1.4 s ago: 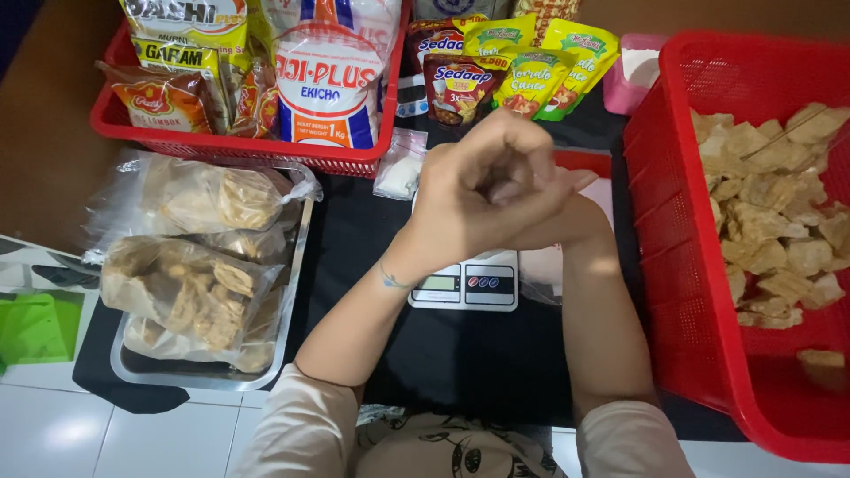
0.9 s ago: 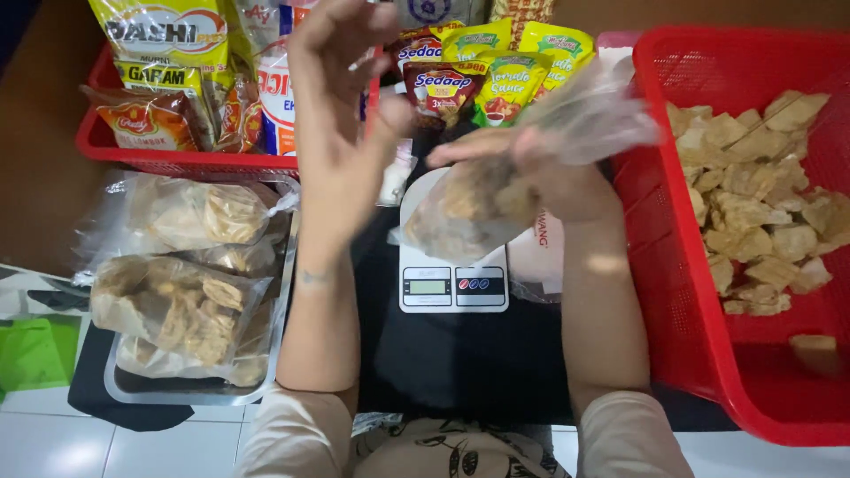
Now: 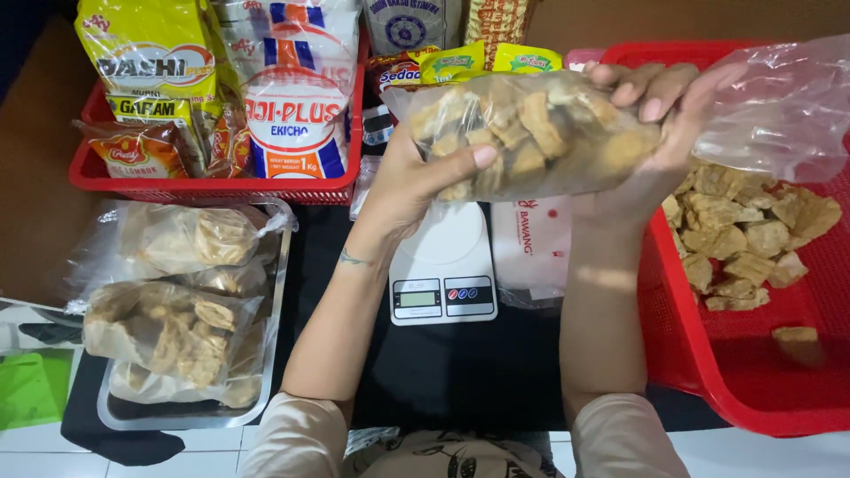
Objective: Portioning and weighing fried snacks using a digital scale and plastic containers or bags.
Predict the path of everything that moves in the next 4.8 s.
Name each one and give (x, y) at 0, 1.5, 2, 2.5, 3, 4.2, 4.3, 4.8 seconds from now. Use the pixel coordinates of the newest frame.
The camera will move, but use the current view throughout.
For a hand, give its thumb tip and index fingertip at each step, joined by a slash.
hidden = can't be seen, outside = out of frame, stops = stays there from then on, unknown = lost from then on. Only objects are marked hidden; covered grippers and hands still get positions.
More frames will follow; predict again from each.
clear plastic bag of fried snacks: (551, 135) (566, 133) (533, 145) (481, 179) (477, 143) (453, 130) (447, 127) (441, 156)
left hand: (493, 155)/(487, 102) (485, 172)/(487, 102) (442, 220)/(466, 145) (458, 145)/(484, 178) (449, 129)/(482, 140) (469, 138)/(479, 142) (460, 136)/(472, 142) (447, 161)/(447, 162)
right hand: (724, 90)/(651, 108) (727, 92)/(681, 43) (650, 64)/(586, 57) (490, 99)/(468, 130) (464, 112)/(453, 75) (467, 165)/(468, 168) (468, 188)/(471, 176) (441, 180)/(445, 175)

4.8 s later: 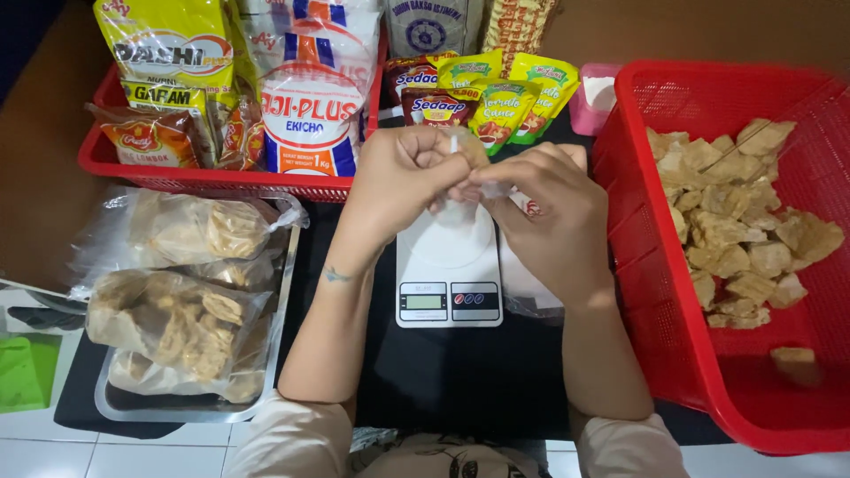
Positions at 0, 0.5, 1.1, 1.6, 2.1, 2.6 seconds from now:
clear plastic bag of fried snacks: (465, 162) (470, 189) (472, 209) (478, 200) (474, 197) (467, 198)
left hand: (469, 167)/(468, 167) (470, 183)/(469, 181) (484, 172)/(473, 174) (482, 158)/(482, 153) (470, 148)/(457, 118) (468, 134)/(441, 114)
right hand: (465, 186)/(471, 181) (477, 182)/(480, 182) (490, 152)/(493, 143) (483, 127)/(490, 131) (480, 144)/(479, 134) (478, 136)/(518, 114)

